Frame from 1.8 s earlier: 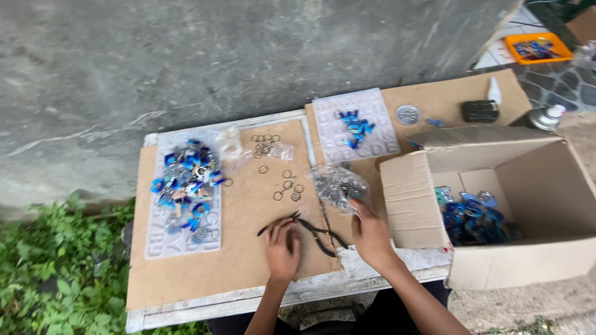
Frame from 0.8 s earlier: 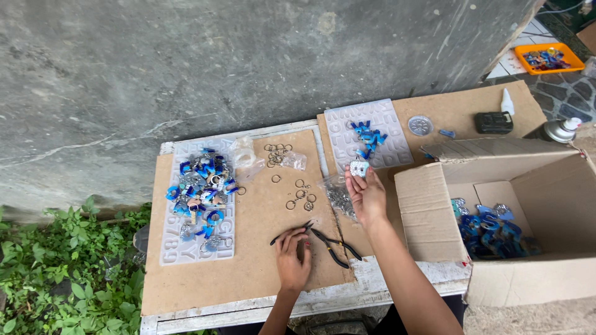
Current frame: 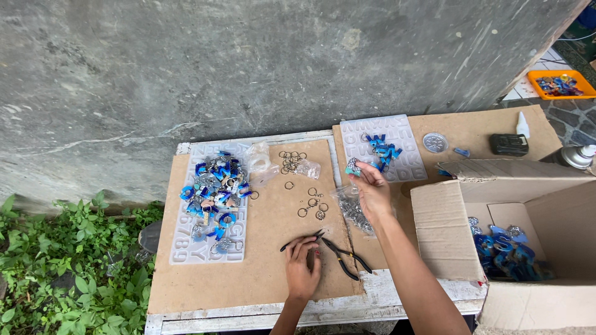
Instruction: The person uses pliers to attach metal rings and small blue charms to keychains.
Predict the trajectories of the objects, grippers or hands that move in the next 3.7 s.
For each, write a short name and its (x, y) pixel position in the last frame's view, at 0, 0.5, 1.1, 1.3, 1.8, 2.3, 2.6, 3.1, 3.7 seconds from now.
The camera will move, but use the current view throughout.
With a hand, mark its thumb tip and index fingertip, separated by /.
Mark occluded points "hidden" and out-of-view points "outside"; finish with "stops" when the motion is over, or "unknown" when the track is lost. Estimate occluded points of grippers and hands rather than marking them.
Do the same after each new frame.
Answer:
teal and silver glitter letter keychain: (353, 167) (342, 195) (346, 239) (346, 241) (345, 247) (343, 251) (343, 254) (344, 249) (360, 175)
left hand: (315, 255)/(318, 246) (314, 248)/(318, 239) (336, 235)/(335, 227) (332, 236)/(336, 229) (329, 239)/(332, 231) (330, 242)/(335, 236) (327, 242)/(333, 235) (330, 246)/(330, 232) (282, 287)/(283, 277)
right hand: (351, 177)/(357, 164) (344, 210)/(348, 189) (353, 243)/(349, 227) (358, 244)/(350, 229) (357, 251)/(351, 238) (350, 266)/(353, 244) (341, 271)/(351, 243) (353, 256)/(350, 244) (366, 175)/(362, 177)

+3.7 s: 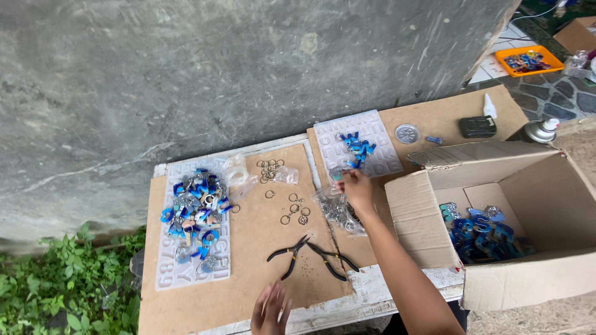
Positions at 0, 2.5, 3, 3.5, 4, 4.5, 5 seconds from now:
teal and silver glitter letter keychain: (336, 174) (348, 160) stops
teal and silver glitter letter M charm: (450, 212) (450, 212) (462, 205) (448, 215) (345, 253) (333, 259) (331, 261)
right hand: (343, 174)/(339, 176) (454, 234)/(447, 209) (463, 205)/(454, 199) (457, 224)/(443, 200) (354, 251)/(353, 242) (342, 255)/(337, 245) (338, 257)/(336, 248)

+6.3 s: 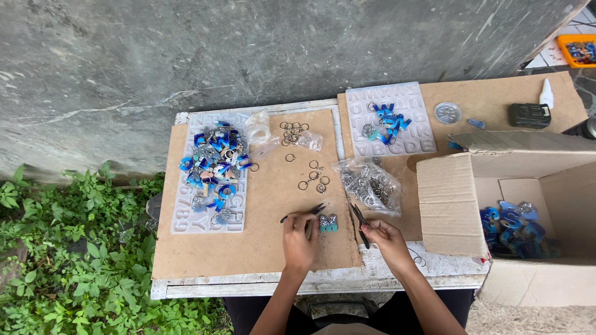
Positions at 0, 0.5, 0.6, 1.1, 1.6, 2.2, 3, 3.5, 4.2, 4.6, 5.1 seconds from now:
black pliers with yellow-marked handles: (308, 213) (299, 212) (304, 207) (335, 216) (395, 254) (390, 260) (380, 260) (375, 260) stops
black pliers with yellow-marked handles: (362, 223) (341, 213) (329, 211) (319, 215) stops
left hand: (315, 224)/(313, 217) (301, 218)/(295, 211) (302, 214)/(303, 209) (327, 209)/(336, 203) (387, 203)/(394, 204) (379, 187)/(385, 186) (379, 198)/(375, 190) (370, 176)/(374, 176) (371, 184)/(376, 186) (371, 196)/(382, 194) (372, 190)/(382, 189)
right hand: (364, 226)/(365, 228) (332, 223)/(339, 221) (322, 223)/(329, 218) (342, 217)/(335, 214) (402, 254)/(380, 248) (395, 261)/(375, 256) (374, 262)/(366, 262) (368, 262)/(362, 263) stops

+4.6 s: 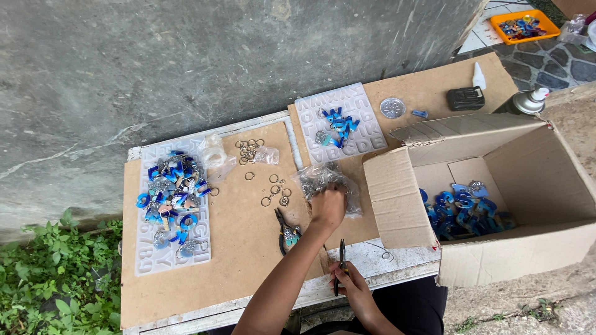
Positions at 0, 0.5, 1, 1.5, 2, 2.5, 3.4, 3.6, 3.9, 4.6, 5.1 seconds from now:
black pliers with yellow-marked handles: (341, 264) (341, 265) (330, 251) (307, 255) (313, 256) (315, 254) (317, 244) (319, 238) (313, 236) (307, 242) (307, 241)
metal key ring with short chain: hidden hidden (306, 255) (286, 265) (295, 265) (296, 265) (299, 253) (298, 251) (292, 247) (287, 248) (288, 251)
left hand: (332, 200)/(342, 196) (331, 195)/(340, 192) (303, 256)/(306, 248) (288, 265)/(285, 258) (288, 265)/(290, 260) (291, 271)/(292, 266) (291, 259)/(293, 257) (291, 256)/(291, 253) (287, 255)/(280, 235) (289, 248)/(290, 244) (286, 252)/(287, 248)
right hand: (338, 268)/(331, 270) (337, 268)/(330, 271) (315, 265)/(319, 260) (292, 269)/(295, 262) (297, 269)/(299, 263) (298, 266)/(300, 260) (302, 253)/(305, 248) (303, 247)/(307, 242) (296, 245)/(299, 239) (295, 244)/(295, 239) (297, 251)/(294, 242)

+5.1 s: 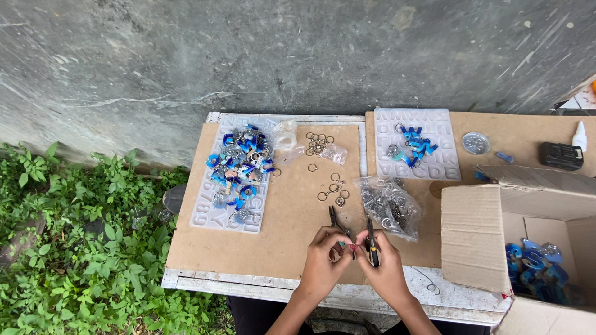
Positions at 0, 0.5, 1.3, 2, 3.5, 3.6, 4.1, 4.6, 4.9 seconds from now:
metal key ring with short chain: (351, 247) (350, 249) (358, 245) (354, 245) (360, 257) (360, 257) (362, 256) (348, 246) (346, 240)
left hand: (349, 248)/(352, 244) (346, 251)/(351, 244) (357, 247)/(357, 244) (351, 243)/(356, 243) (359, 260)/(356, 255) (359, 259)/(356, 254) (356, 257)/(359, 253) (343, 249)/(347, 242) (340, 244)/(343, 240)
right hand: (358, 250)/(359, 240) (357, 254)/(357, 243) (364, 248)/(365, 240) (363, 245)/(365, 240) (362, 258)/(356, 248) (362, 259)/(357, 250) (359, 259)/(358, 256) (364, 252)/(354, 252) (367, 263)/(369, 246)

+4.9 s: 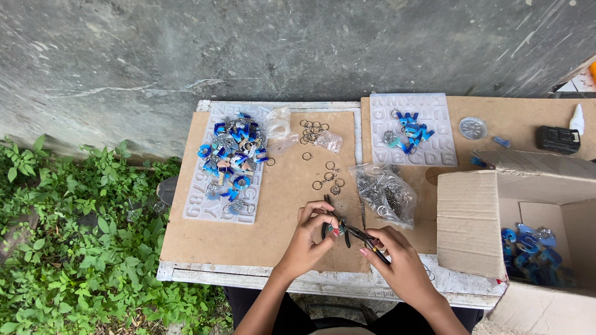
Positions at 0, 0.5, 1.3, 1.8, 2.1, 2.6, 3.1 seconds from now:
black pliers with yellow-marked handles: (367, 242) (368, 243) (369, 243) (371, 242) (371, 242) (377, 238) (380, 239)
metal key ring with short chain: (341, 229) (340, 230) (342, 229) (342, 229) (342, 229) (347, 224) (354, 225)
left hand: (335, 234)/(338, 229) (338, 233)/(339, 230) (338, 235)/(340, 230) (337, 235)/(340, 230) (341, 232)/(341, 230) (314, 215)/(317, 209) (324, 235)/(315, 211)
right hand: (363, 252)/(364, 234) (365, 251)/(367, 233) (366, 251)/(369, 233) (367, 249)/(369, 233) (367, 248)/(371, 235) (373, 241)/(376, 232) (377, 244)/(381, 234)

